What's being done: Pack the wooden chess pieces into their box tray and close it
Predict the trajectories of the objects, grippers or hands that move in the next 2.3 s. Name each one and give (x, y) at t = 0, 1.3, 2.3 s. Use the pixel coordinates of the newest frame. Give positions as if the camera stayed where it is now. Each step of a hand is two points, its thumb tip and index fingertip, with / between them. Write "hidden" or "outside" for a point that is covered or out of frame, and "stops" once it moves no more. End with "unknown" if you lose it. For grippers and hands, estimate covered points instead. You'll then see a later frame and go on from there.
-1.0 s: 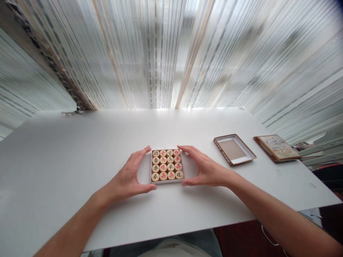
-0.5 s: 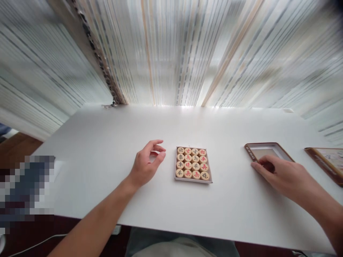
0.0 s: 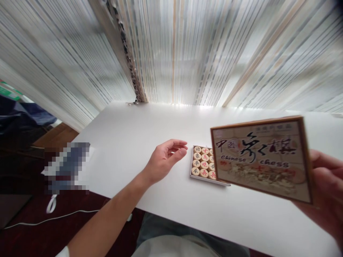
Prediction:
Chinese chess box lid: (260, 158) (226, 158) (218, 159)
left hand: (187, 150)/(187, 146) (204, 177)/(202, 143) (197, 169)/(197, 146)
right hand: (304, 168)/(288, 162) (238, 167)/(232, 149) (225, 168)/(227, 148)

